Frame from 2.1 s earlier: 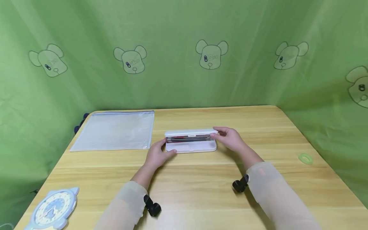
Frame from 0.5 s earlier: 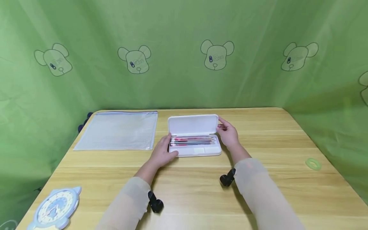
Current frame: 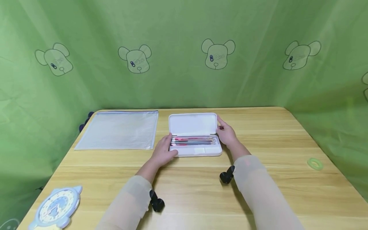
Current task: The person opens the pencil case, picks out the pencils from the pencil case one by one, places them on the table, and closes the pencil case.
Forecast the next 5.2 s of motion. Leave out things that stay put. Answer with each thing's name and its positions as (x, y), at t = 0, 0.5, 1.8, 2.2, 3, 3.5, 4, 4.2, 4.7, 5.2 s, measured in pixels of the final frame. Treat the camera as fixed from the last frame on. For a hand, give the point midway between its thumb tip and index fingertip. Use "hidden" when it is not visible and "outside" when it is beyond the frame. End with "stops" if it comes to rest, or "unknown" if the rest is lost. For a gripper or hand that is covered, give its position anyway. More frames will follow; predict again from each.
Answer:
yellow striped pencil: hidden hidden hidden (193, 138) (195, 140) (206, 152) (217, 161) stops
right hand: (226, 122) (227, 123) (220, 140) (220, 141) (222, 141) (237, 153) (246, 159) (246, 160) (245, 156) (225, 140)

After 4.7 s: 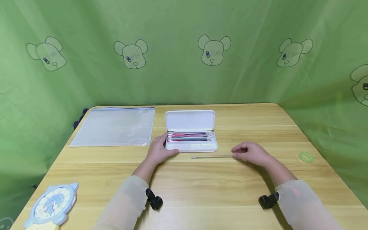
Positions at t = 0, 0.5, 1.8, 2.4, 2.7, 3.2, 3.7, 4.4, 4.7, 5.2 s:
green striped pencil: hidden hidden (190, 138) (190, 137) (192, 136) (204, 145) (215, 158) stops
right hand: (240, 151) (221, 136) (216, 139) (216, 138) (219, 137) (235, 146) (244, 158) (245, 158) (244, 157) (228, 139)

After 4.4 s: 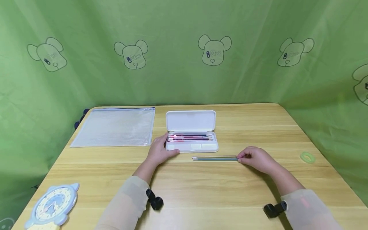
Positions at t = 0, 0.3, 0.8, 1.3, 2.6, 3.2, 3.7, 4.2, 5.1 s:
dark blue pencil: hidden hidden hidden (191, 135) (197, 135) (215, 156) (216, 162) stops
right hand: (246, 159) (245, 158) (229, 139) (216, 135) (227, 138) (244, 156) (245, 161) (245, 163) (220, 137)

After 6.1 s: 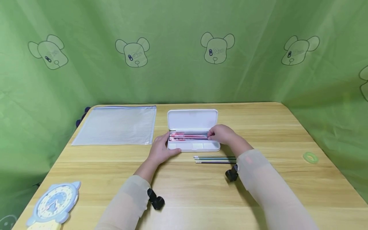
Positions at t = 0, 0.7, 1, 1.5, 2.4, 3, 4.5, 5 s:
red striped pencil: (192, 137) (192, 136) (194, 137) (211, 151) (219, 167) stops
right hand: (217, 138) (218, 137) (222, 137) (240, 151) (249, 165) (249, 165) (217, 139) (216, 139)

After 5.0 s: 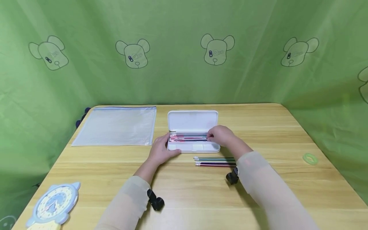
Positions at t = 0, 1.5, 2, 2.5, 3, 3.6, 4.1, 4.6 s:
dark striped pencil: (193, 141) (220, 170) stops
right hand: (216, 140) (250, 168) (249, 169) (245, 154) (222, 137) (216, 137) stops

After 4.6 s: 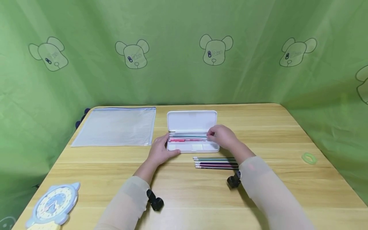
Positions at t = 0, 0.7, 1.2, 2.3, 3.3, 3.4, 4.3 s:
teal striped pencil: (192, 136) (205, 150) (217, 168) (219, 171) stops
right hand: (217, 138) (236, 152) (247, 167) (250, 171) (215, 135) (214, 135) (212, 136)

